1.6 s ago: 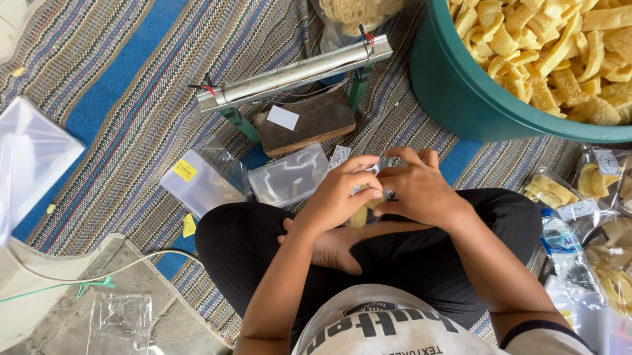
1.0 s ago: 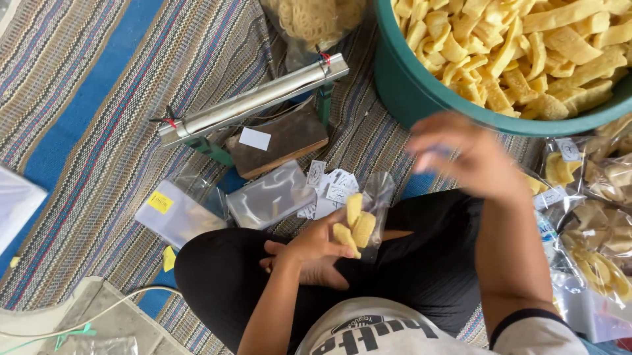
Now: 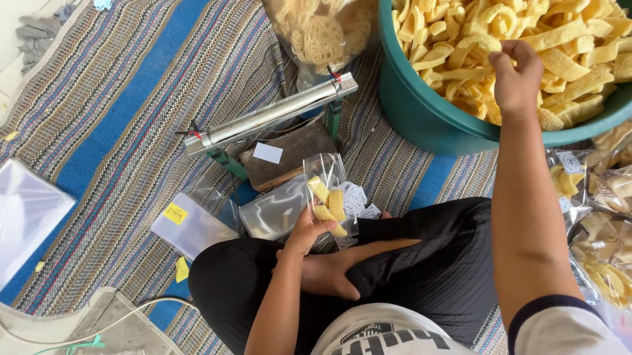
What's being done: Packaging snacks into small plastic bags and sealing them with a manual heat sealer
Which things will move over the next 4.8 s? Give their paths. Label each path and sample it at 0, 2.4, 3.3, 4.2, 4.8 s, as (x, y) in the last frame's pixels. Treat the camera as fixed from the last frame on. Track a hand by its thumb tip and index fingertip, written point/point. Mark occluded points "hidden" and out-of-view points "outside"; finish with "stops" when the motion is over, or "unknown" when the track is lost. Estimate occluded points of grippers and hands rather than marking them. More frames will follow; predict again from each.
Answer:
small clear plastic snack bag: (328, 197) (283, 188) (319, 196) (340, 214) (337, 216)
white printed paper label: hidden hidden (362, 182) (360, 197) (350, 215)
curved yellow cracker: (480, 43) (291, 186) (327, 193) (350, 214) hidden
left hand: (335, 223)/(325, 194) (302, 206)/(279, 183) (332, 222)/(314, 185) (343, 232)/(335, 199) (341, 226)/(332, 196)
right hand: (498, 52)/(499, 54) (496, 222)/(503, 217) (368, 190)/(371, 186) (372, 190)/(372, 190) (361, 216)/(355, 217)

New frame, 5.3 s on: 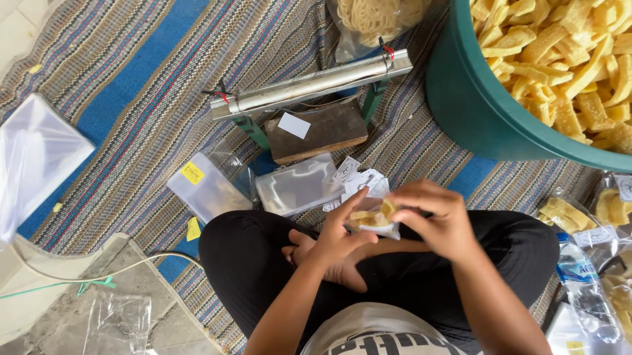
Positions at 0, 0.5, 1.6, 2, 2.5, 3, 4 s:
small clear plastic snack bag: (373, 217) (377, 211) (364, 187) (353, 159) (345, 128) (346, 123) (344, 123)
white printed paper label: (377, 228) hidden hidden (356, 166) (350, 136) (350, 131) (348, 129)
curved yellow cracker: hidden hidden hidden (351, 186) (350, 162) (352, 158) (350, 156)
left hand: (374, 242)/(364, 188) (361, 212)/(367, 210) (342, 189)/(344, 183) (329, 135)/(326, 138) (313, 108)/(312, 111) (314, 103)/(312, 106) (313, 102)/(312, 105)
right hand: (396, 212)/(391, 196) (401, 218)/(397, 217) (385, 182)/(385, 183) (385, 122)/(388, 131) (376, 89)/(377, 94) (375, 84)/(376, 89) (376, 84)/(375, 89)

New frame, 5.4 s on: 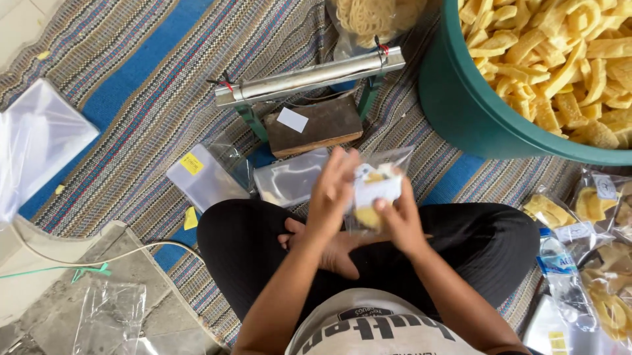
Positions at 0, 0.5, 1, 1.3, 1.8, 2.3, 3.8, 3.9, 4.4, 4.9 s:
small clear plastic snack bag: (377, 191) (445, 171) (608, 286) stops
small clear plastic snack bag: hidden (293, 177) (292, 175) (301, 172) (363, 204) (395, 206) (372, 184) (369, 187) (379, 187) (387, 196)
white printed paper label: (377, 190) (449, 149) hidden hidden hidden (604, 257) (604, 257) (604, 257) (604, 257) hidden
curved yellow cracker: (367, 215) (438, 188) hidden hidden hidden hidden hidden hidden hidden hidden
bunch of yellow cracker strips: hidden hidden hidden hidden hidden hidden (398, 168) (393, 175) (384, 181) (390, 175)
left hand: (355, 184)/(343, 154) (310, 188)/(311, 177) (306, 189)/(314, 192) (305, 176)/(304, 179) (366, 216)/(368, 192) (395, 222)/(398, 214) (373, 192)/(373, 191) (369, 188)/(369, 188) (378, 199)/(377, 198) (380, 202)/(380, 201)
right hand: (382, 207)/(392, 170) (463, 189)/(468, 157) unknown

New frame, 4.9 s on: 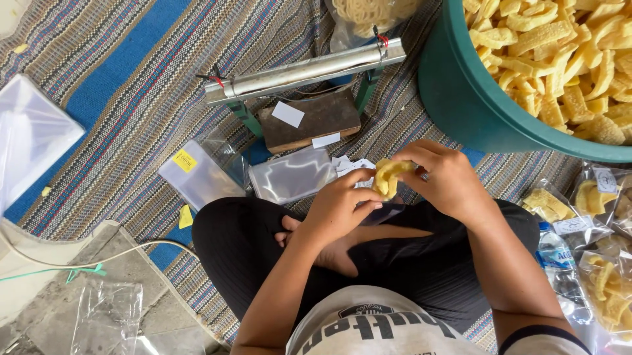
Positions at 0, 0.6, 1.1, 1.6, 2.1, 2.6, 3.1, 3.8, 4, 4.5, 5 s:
small clear plastic snack bag: (385, 197) (379, 224) (374, 219) (375, 204) (385, 212) (368, 202) (371, 203) (371, 209) (365, 212) (304, 153) (347, 170)
bunch of yellow cracker strips: (389, 176) (382, 200) (372, 213) (365, 201) (377, 227) (364, 219) (366, 220) (363, 218) (357, 218) (323, 174) (343, 183)
long yellow cracker strip: hidden hidden hidden hidden hidden hidden hidden (379, 200) (373, 206) (297, 161) (341, 173)
left hand: (378, 203)/(378, 202) (370, 204)/(371, 199) (370, 205)/(371, 201) (380, 207)/(381, 203) (377, 246)/(390, 203) (363, 236)/(378, 194) (363, 245)/(372, 194) (369, 239)/(369, 188) (360, 230)/(364, 187) (308, 183)/(303, 159) (350, 203)/(339, 164)
right hand: (399, 176)/(393, 160) (388, 195)/(375, 189) (382, 227)/(374, 191) (379, 230)/(375, 207) (424, 169)/(414, 151) (563, 81)/(561, 66) unknown

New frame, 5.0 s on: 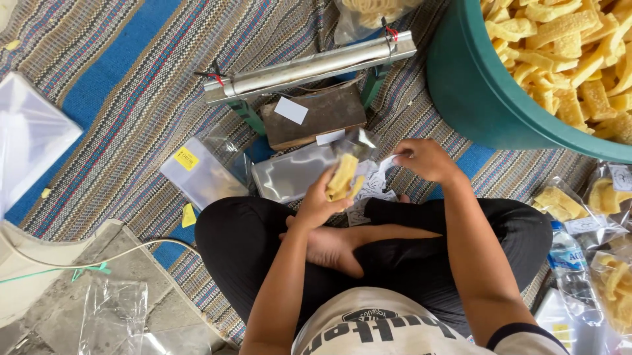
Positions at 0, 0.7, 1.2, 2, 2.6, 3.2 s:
small clear plastic snack bag: (350, 170) (356, 196) (362, 192) (370, 207) (373, 210) (361, 187)
white printed paper label: (388, 162) (382, 189) (389, 179) (366, 219) hidden hidden
bunch of yellow cracker strips: (346, 183) (354, 199) (360, 196) (371, 208) (371, 211) (361, 183)
long yellow cracker strip: (344, 174) (358, 196) (364, 192) (375, 204) hidden hidden
left hand: (353, 204)/(341, 163) (356, 212)/(356, 173) (355, 209)/(354, 171) (364, 229)/(357, 179) (351, 206)/(350, 211) (340, 190)/(344, 184)
right hand: (394, 158)/(393, 154) (389, 183)/(390, 187) (395, 177)/(393, 174) (391, 199)/(387, 199) (413, 196)/(408, 199) (385, 180)/(382, 183)

